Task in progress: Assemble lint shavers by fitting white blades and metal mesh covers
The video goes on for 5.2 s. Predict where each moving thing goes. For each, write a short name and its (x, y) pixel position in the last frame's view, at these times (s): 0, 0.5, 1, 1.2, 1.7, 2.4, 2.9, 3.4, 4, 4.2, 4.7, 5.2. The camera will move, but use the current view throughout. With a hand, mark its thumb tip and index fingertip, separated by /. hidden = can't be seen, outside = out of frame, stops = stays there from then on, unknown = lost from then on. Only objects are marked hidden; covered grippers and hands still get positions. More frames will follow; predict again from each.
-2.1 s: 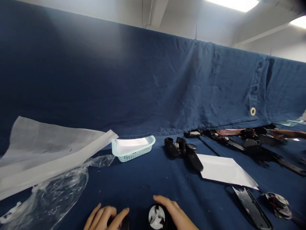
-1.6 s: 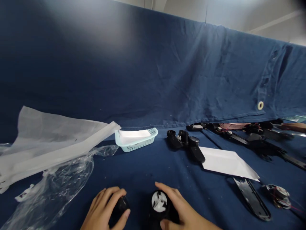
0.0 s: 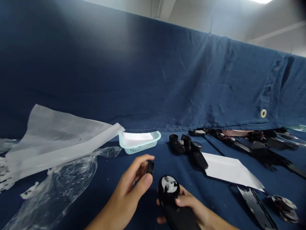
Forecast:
black lint shaver body with white blade: (175, 206) (167, 200) (168, 205) (169, 207) (170, 207) (173, 206) (190, 200) outside (151, 192) (148, 196) (150, 191) (145, 203)
round metal mesh cover with black ring: (149, 169) (146, 187) (153, 198) (157, 200) (159, 201) (162, 200) (169, 194) (155, 188) (133, 180) (126, 190) (134, 184) (130, 189)
left hand: (149, 174)/(151, 160) (148, 193)/(151, 179) (156, 211)/(155, 182) (160, 213)/(158, 185) (164, 216)/(161, 187) (165, 216)/(163, 182) (170, 213)/(169, 173) unknown
right hand: (176, 207)/(162, 190) (177, 197)/(160, 184) (173, 203)/(158, 183) (171, 206)/(158, 186) (173, 206)/(160, 184) (177, 204)/(166, 183) (181, 211)/(184, 180) outside (151, 191)/(153, 160) (145, 208)/(150, 168) (146, 197)/(150, 167) (142, 207)/(146, 175)

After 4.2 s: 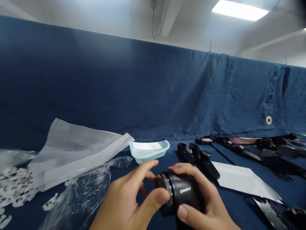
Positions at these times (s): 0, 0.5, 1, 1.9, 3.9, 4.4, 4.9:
black lint shaver body with white blade: (185, 197) (186, 194) (184, 202) (181, 194) outside outside outside
round metal mesh cover with black ring: (164, 193) (165, 190) (163, 194) (163, 185) (171, 224) (168, 221) (169, 217)
left hand: (169, 194)/(164, 161) (166, 216)/(167, 166) (160, 203)/(157, 161) (169, 188)/(161, 164) outside/(195, 214) outside/(189, 209) outside/(189, 204)
right hand: (177, 211)/(176, 175) (174, 202)/(176, 174) (172, 211)/(175, 181) (175, 200)/(177, 182) (179, 216)/(165, 187) (185, 207)/(163, 193) (169, 205)/(165, 181)

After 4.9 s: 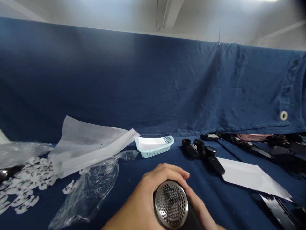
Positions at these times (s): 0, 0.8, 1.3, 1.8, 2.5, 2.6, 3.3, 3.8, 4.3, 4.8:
black lint shaver body with white blade: (191, 218) (195, 219) (190, 217) outside (185, 206) (184, 205) (185, 213) (184, 210) stops
round metal mesh cover with black ring: (171, 204) (175, 207) (171, 206) (180, 210) (173, 180) (171, 181) (169, 187) (168, 190) stops
left hand: outside/(190, 193) outside/(193, 199) outside/(190, 194) outside/(196, 196) outside/(168, 189) outside/(168, 192) outside/(172, 196) outside/(173, 198) outside/(175, 202) outside/(176, 204)

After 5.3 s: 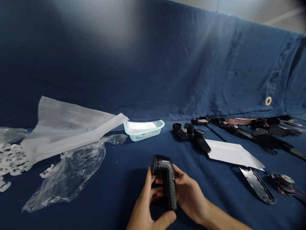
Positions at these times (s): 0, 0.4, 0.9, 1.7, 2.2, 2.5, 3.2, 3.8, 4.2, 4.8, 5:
black lint shaver body with white blade: (169, 182) (168, 182) (169, 183) (170, 185) (170, 186) (170, 186) (175, 191) (173, 206) stops
round metal mesh cover with black ring: (155, 165) (154, 165) (154, 166) (155, 167) (155, 168) (155, 168) (156, 170) (152, 193) (151, 189) (152, 188) (153, 191)
left hand: (166, 214)/(148, 171) (166, 214)/(149, 170) (167, 218)/(150, 171) (168, 220)/(151, 173) (168, 218)/(151, 173) (168, 220)/(151, 175) (166, 208)/(158, 175) (154, 201)/(142, 173) (153, 198)/(145, 173) (154, 198)/(146, 173) (157, 201)/(145, 174)
right hand: (175, 183)/(163, 165) (173, 184)/(162, 167) (173, 184)/(164, 164) (173, 185)/(162, 166) (173, 185)/(162, 166) (173, 185)/(162, 167) (175, 166)/(158, 178) (159, 197)/(149, 197) unknown

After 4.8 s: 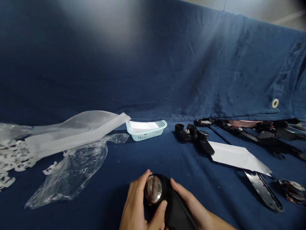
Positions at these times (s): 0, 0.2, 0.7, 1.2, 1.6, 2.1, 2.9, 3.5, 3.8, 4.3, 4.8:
black lint shaver body with white blade: (174, 208) (174, 208) (164, 212) (165, 213) (163, 221) (164, 227) (163, 221) stops
round metal mesh cover with black ring: (154, 189) (155, 192) (159, 181) (160, 182) (158, 193) (160, 203) (157, 193) (157, 189) (156, 191) stops
left hand: (156, 199)/(149, 174) (159, 203)/(148, 175) (155, 189)/(155, 172) (156, 191)/(156, 175) (159, 205)/(156, 180) (163, 228)/(156, 178) (151, 208)/(155, 182) (150, 206)/(153, 182) stops

